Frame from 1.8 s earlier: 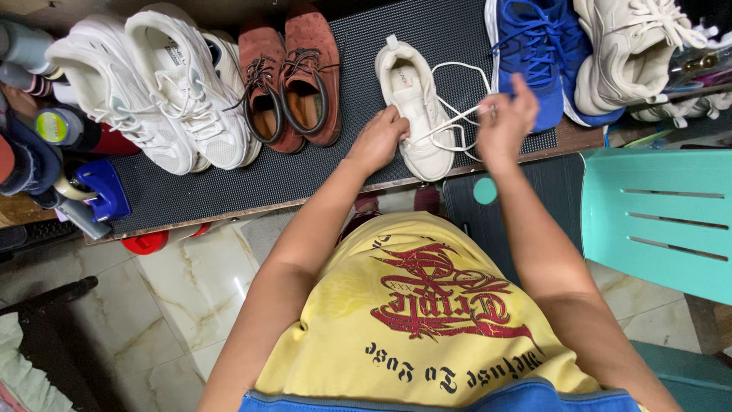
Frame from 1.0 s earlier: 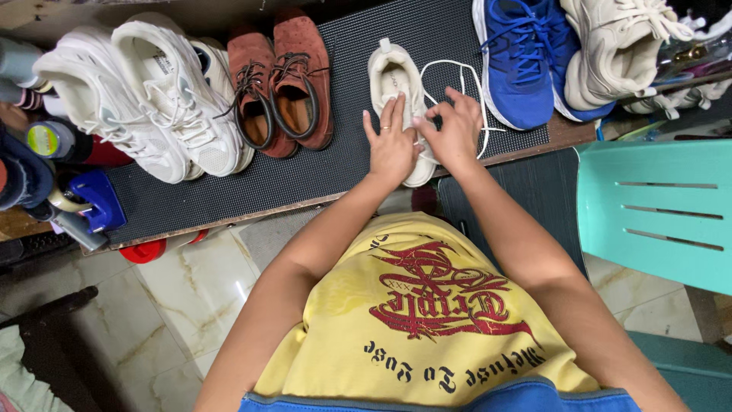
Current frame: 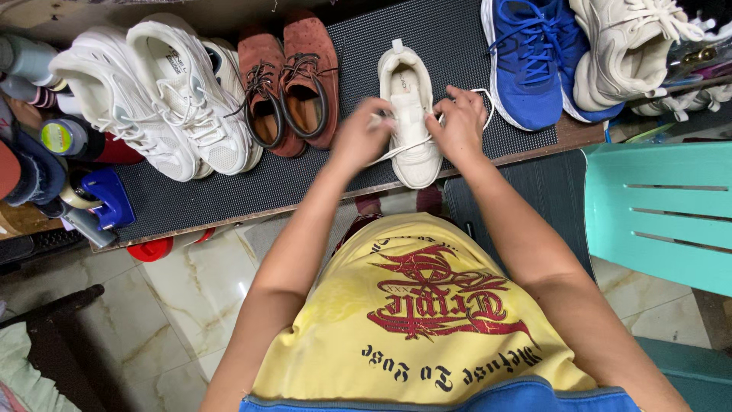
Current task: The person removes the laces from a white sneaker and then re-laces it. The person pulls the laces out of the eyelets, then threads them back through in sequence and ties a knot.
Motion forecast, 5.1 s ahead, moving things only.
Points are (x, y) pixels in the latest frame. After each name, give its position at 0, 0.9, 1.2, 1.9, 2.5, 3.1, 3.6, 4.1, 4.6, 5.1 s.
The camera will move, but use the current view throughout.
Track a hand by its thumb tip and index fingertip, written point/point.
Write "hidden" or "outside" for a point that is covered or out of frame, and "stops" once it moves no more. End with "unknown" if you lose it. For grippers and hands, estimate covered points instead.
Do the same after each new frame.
small off-white sneaker: (409, 117) (414, 117) (413, 113) (410, 117) (410, 115) (405, 115) (403, 113) (411, 139) (413, 117) (415, 106)
white shoelace: (400, 148) (382, 147) (418, 135) (374, 136) (425, 142) (387, 144) (394, 135) (398, 124) (400, 147) (400, 153)
left hand: (389, 124)/(387, 110) (339, 115)/(342, 123) (419, 138)/(416, 123) (358, 104)/(356, 102) (423, 147)/(420, 137) (395, 127)/(393, 133) (387, 119)/(388, 124) (408, 124)/(395, 109) (416, 127)/(414, 113) (407, 139)/(417, 125)
right hand: (427, 120)/(435, 115) (436, 126)/(444, 126) (434, 126)/(442, 123) (430, 127)/(439, 128) (430, 126)/(438, 123) (423, 128)/(433, 128) (420, 129)/(428, 128) (436, 133)/(440, 129) (441, 128)/(446, 128) (444, 147)/(448, 119)

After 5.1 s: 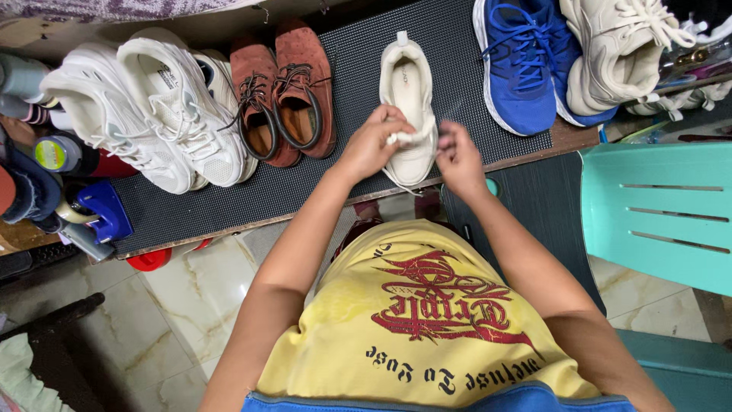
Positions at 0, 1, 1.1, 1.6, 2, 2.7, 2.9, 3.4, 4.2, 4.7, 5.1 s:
small off-white sneaker: (408, 113) (405, 118) (404, 116) (397, 103) (400, 114) (403, 116) (402, 116) (400, 117) (407, 119) stops
white shoelace: (395, 160) (383, 161) (381, 172) (362, 167) (360, 170) (362, 172) (367, 167) (385, 138) (417, 128) (418, 108) (441, 124)
left hand: (400, 146)/(411, 132) (398, 127)/(394, 122) (392, 125)/(388, 114) (386, 108)/(385, 90) (389, 112)/(385, 98) (395, 128)/(394, 92) (397, 124)/(388, 98) (387, 91)/(389, 84) (382, 133)/(381, 116) (385, 119)/(383, 131) (427, 134)/(428, 134)
right hand: (438, 152)/(442, 125) (423, 135)/(424, 114) (418, 133)/(413, 113) (408, 107)/(410, 95) (411, 108)/(423, 104) (420, 111)/(433, 101) (419, 112)/(429, 102) (402, 143)/(406, 125) (455, 109)/(453, 104) (490, 105)/(482, 107) (448, 135)/(454, 107)

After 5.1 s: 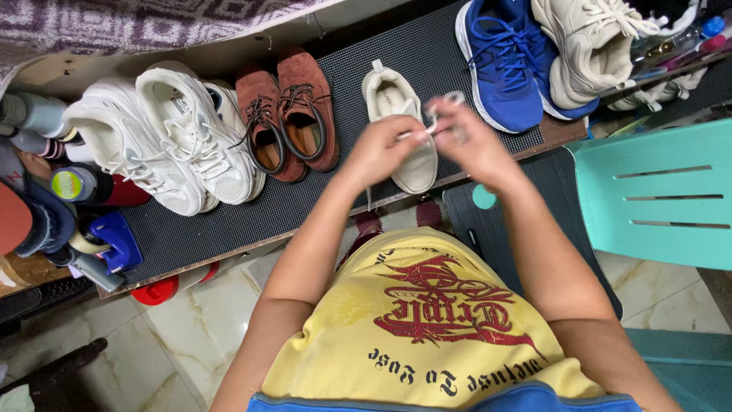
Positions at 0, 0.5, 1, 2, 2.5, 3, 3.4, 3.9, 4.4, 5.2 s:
white shoelace: (430, 127) (454, 115) (433, 127) (429, 114) (429, 112) (427, 109) (430, 104) (395, 113) (405, 135) (407, 132)
left hand: (418, 137)/(419, 137) (372, 137)/(374, 149) (431, 144)/(430, 140) (404, 146)/(407, 139) (406, 146)/(411, 141) (409, 149)/(407, 142) (404, 148)/(408, 138) (359, 122)/(360, 125) (397, 144)/(392, 138) (399, 140)/(398, 141)
right hand: (437, 135)/(440, 111) (610, 69)/(591, 76) (442, 134)/(453, 115) (428, 144)/(431, 142) (423, 146)/(427, 143) (418, 149)/(428, 132) (409, 154)/(425, 131) (418, 148)/(437, 124) (410, 140)/(401, 116) (415, 134)/(407, 129)

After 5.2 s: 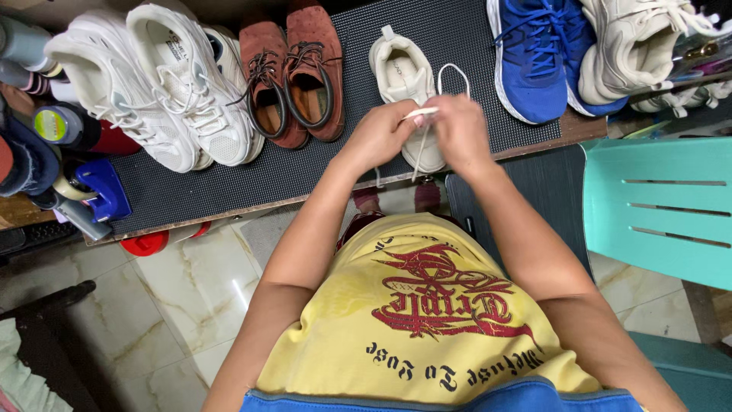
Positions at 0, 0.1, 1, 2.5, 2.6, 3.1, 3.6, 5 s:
white shoelace: (428, 112) (434, 104) (432, 122) (461, 127) (461, 127) (462, 125) (461, 125) (457, 122)
left hand: (418, 121)/(417, 121) (409, 120)/(405, 123) (403, 131)/(407, 124) (403, 140)/(398, 136) (404, 141)/(397, 133) (403, 143)/(398, 133) (409, 144)/(405, 123) (401, 117)/(402, 109)
right hand: (435, 115)/(427, 108) (479, 95)/(464, 89) (417, 130)/(420, 125) (417, 138)/(417, 133) (417, 139)/(417, 133) (417, 139)/(417, 132) (419, 136)/(413, 133) (421, 154)/(413, 150)

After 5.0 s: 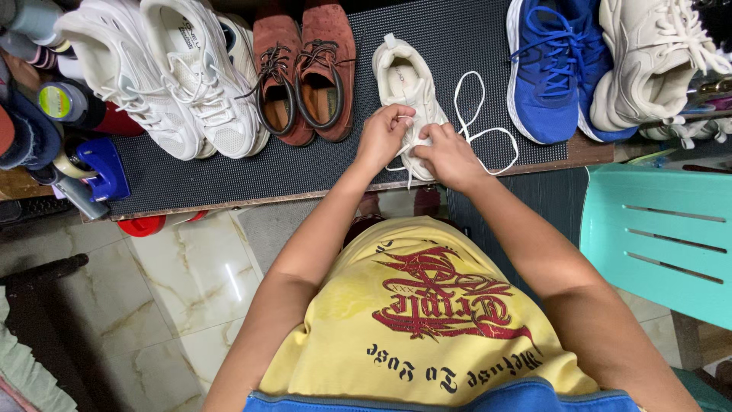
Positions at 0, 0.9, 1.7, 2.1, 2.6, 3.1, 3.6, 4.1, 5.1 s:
white shoelace: (464, 130) (460, 128) (461, 130) (467, 130) (463, 123) (435, 103) (448, 113) (452, 130) (421, 96)
left hand: (409, 120)/(410, 113) (407, 120)/(405, 121) (403, 94)/(400, 93) (419, 47)/(415, 48) (438, 93)/(438, 87) (422, 131)/(422, 121) (421, 111)/(420, 117) (423, 99)/(421, 109) (408, 4)/(414, 15)
right hand: (426, 160)/(418, 155) (420, 126)/(417, 125) (408, 165)/(436, 125) (411, 167)/(439, 128) (426, 110)/(424, 98) (432, 82)/(424, 90) (448, 155)/(451, 125) (463, 161)/(460, 160) (434, 153)/(424, 150)

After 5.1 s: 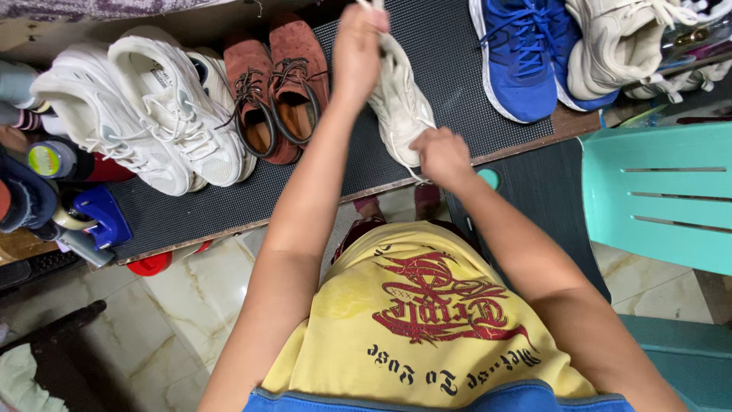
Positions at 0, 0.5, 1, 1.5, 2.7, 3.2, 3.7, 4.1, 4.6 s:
white shoelace: (399, 97) (407, 111) (397, 99) (411, 94) (402, 95) (389, 80) (383, 78) (380, 82) (386, 84)
left hand: (372, 11)/(381, 21) (401, 57)/(407, 74) (388, 50)/(402, 66) (403, 102)/(410, 101) (383, 65)/(393, 71) (365, 42)/(379, 44) (407, 113)/(383, 112) (406, 102)/(375, 88) (401, 102)/(391, 97)
right hand: (423, 150)/(413, 148) (396, 86)/(390, 65) (389, 98)/(385, 95) (409, 76)/(402, 89) (425, 150)/(420, 150) (432, 159)/(429, 161) (429, 158)/(425, 159) (421, 161)/(418, 162) (422, 161)/(419, 161)

